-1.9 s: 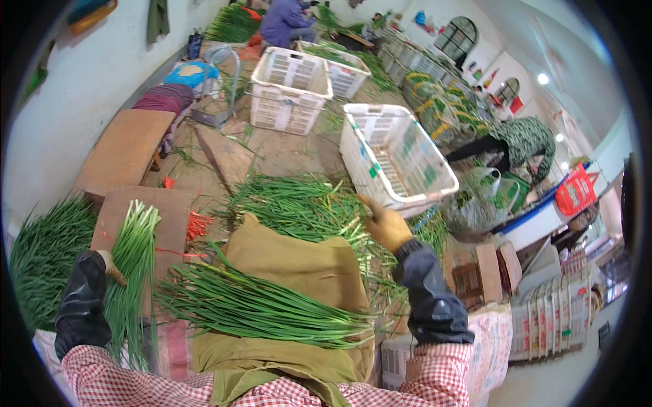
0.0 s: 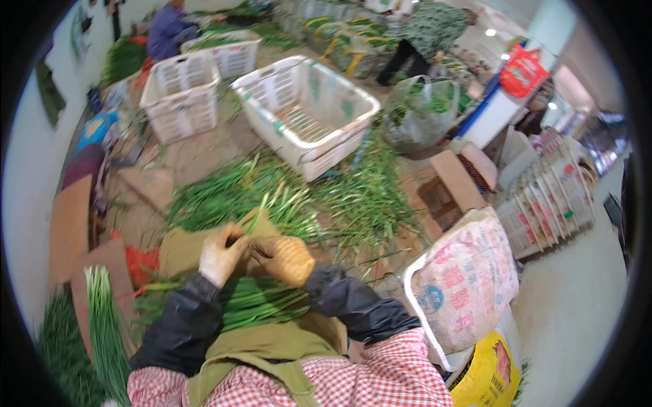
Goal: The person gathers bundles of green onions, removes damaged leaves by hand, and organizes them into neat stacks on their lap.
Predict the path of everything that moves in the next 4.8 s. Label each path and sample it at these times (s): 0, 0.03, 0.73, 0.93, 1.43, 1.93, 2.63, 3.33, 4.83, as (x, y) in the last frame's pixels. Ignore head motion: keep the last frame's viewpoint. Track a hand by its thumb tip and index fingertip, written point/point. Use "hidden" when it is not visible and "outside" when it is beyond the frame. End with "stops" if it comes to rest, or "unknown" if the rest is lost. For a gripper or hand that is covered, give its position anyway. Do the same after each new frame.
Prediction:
single green onion: (251, 229) (249, 229) (341, 154) (350, 140) (290, 167) (149, 90) (172, 268) (161, 244) (185, 223)
left hand: (251, 241)/(245, 239) (249, 238)/(243, 235) (219, 237)/(221, 233) (197, 204)/(187, 174) (291, 175)/(296, 159) (127, 124)/(138, 95) (176, 273)/(169, 269) (164, 248)/(163, 239) (196, 219)/(201, 223)
right hand: (259, 263)/(261, 256) (256, 273)/(258, 267) (427, 136)/(411, 139) (415, 105)/(400, 113) (300, 160)/(297, 161) (374, 204)/(382, 181) (189, 118)/(187, 97) (330, 157)/(329, 158) (218, 88)/(209, 90)

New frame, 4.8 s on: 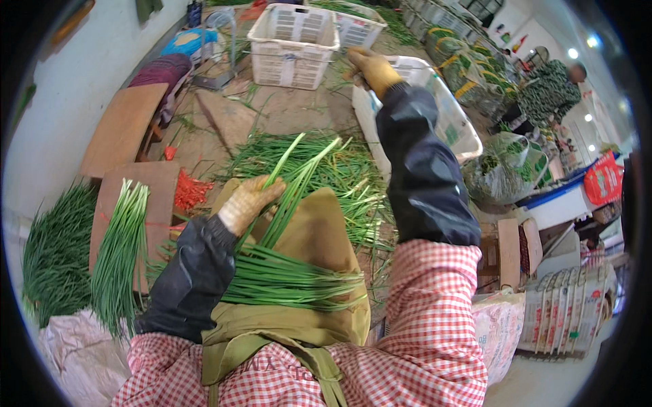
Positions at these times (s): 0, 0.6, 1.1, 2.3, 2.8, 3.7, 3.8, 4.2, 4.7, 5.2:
small bunch of green onions: (277, 282) (277, 282) (277, 282) (277, 282) (277, 282) (277, 282) (277, 282) (297, 260) (285, 238) (303, 248)
single green onion: (267, 185) (298, 200) (303, 203) hidden hidden hidden hidden hidden hidden hidden
left hand: (283, 186)/(285, 192) (314, 204)/(317, 208) (318, 203)/(324, 218) (327, 262)/(324, 243) (335, 243)/(335, 227) (304, 213)/(299, 207) (304, 218)/(300, 212) (317, 255)/(315, 249) (306, 232)/(309, 221) (324, 231)/(330, 246)
right hand: (353, 56)/(341, 53) (356, 194)/(350, 203) (394, 202)/(389, 183) (362, 244)/(362, 238) (389, 236)/(386, 232) (457, 256)/(469, 243) (396, 276)/(403, 255) (376, 246)/(372, 247) (383, 244)/(380, 255) (347, 242)/(337, 231)

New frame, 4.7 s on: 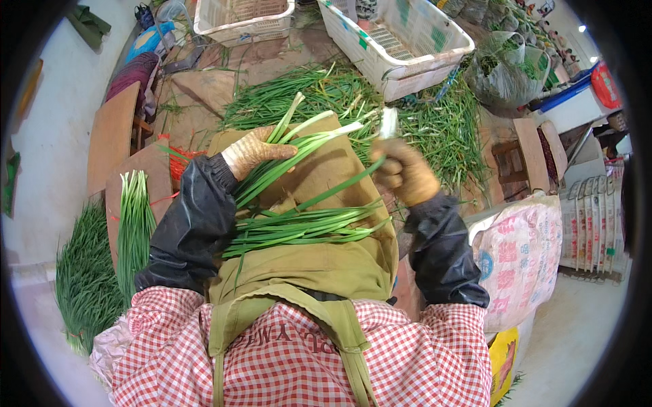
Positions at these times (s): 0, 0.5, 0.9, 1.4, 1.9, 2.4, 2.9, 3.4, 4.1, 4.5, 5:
small bunch of green onions: (273, 161) (290, 161) (289, 155) (256, 143) (256, 126) (283, 155) (303, 158) (279, 145) (320, 62) (359, 87) (434, 90)
left hand: (296, 150)/(299, 141) (314, 142)/(326, 159) (322, 148)/(330, 140) (284, 128)/(287, 124) (294, 104)/(302, 83) (316, 154)/(320, 137) (332, 147)/(336, 114) (309, 145)/(310, 142) (382, 41)/(387, 25) (422, 67)/(426, 65) (384, 148)/(385, 142)
right hand: (384, 144)/(384, 156) (340, 147)/(328, 139) (334, 139)/(334, 144) (435, 179)/(442, 158) (395, 161)/(394, 167) (397, 148)/(383, 152) (384, 166)/(380, 158) (418, 202)/(409, 199) (511, 82)/(518, 96) (493, 20)/(464, 33) (510, 39)/(486, 47)

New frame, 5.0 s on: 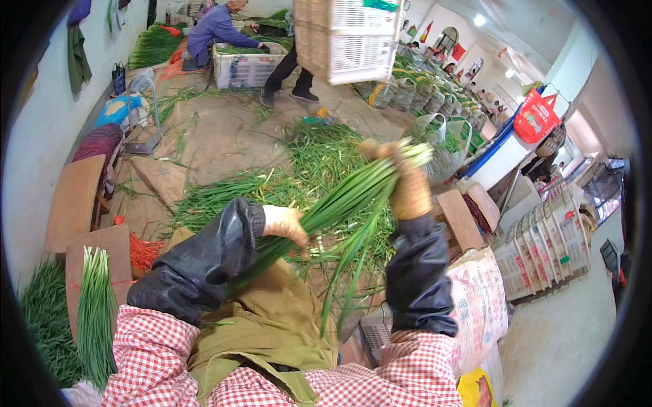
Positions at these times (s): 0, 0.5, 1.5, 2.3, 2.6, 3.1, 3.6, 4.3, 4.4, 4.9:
small bunch of green onions: (341, 201) (416, 168) hidden (100, 306) (82, 285) stops
large pile of untrimmed green onions: (244, 198) (244, 198) (244, 198) (244, 198) (244, 198) (254, 220) (252, 213) (226, 207) stops
left hand: (308, 249)/(309, 244) (309, 160)/(310, 134) unknown
right hand: (402, 144)/(384, 156) (444, 123)/(433, 127) (195, 182)/(193, 184) (229, 289)/(229, 291) (201, 298)/(200, 303) (288, 272)/(291, 265) (247, 238)/(251, 233) (313, 245)/(312, 248) (292, 250)/(291, 254) (253, 285)/(257, 271)

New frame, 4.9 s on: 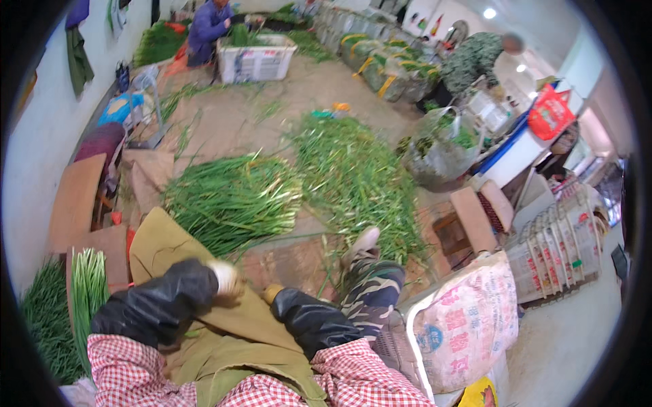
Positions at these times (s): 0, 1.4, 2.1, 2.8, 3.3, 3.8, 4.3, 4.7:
thick bunch of untrimmed green onions: hidden (262, 233) (274, 239) (284, 247) (279, 247) (253, 260) (309, 219) (334, 195)
left hand: (245, 291)/(244, 281) (273, 231)/(276, 221) (286, 214)/(288, 211) (298, 220)/(296, 200) (294, 231)/(290, 219) (226, 215)/(223, 208) (140, 204)/(131, 217) (233, 198)/(235, 187)
right hand: (259, 287)/(265, 272) (285, 237)/(285, 235) (293, 229)/(288, 229) (307, 236)/(305, 236) (307, 228)/(314, 225) (303, 256)/(310, 247) (356, 179)/(351, 174) (329, 137)/(336, 124)

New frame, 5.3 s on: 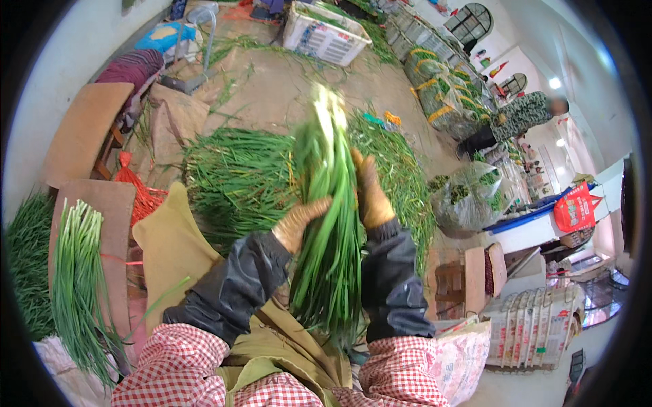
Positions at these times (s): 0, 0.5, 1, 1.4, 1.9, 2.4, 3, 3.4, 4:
thick bunch of untrimmed green onions: (329, 214) (376, 302) (337, 312) (349, 258) (288, 245) (270, 252) (196, 245) (203, 259) (220, 257)
left hand: (334, 199)/(344, 195) (367, 262)/(392, 269) (348, 298)/(352, 333) (382, 269)/(383, 272) (293, 265)/(294, 265) (214, 300)/(215, 295) (112, 277)/(116, 249) (116, 286)/(131, 240) (132, 293)/(138, 248)
right hand: (372, 154)/(339, 149) (384, 307)/(379, 307) (351, 332)/(350, 336) (355, 294)/(372, 276) (330, 277)/(313, 290) (331, 242)/(310, 225) (363, 228)/(357, 230) (271, 243)/(279, 234) (330, 229)/(333, 229)

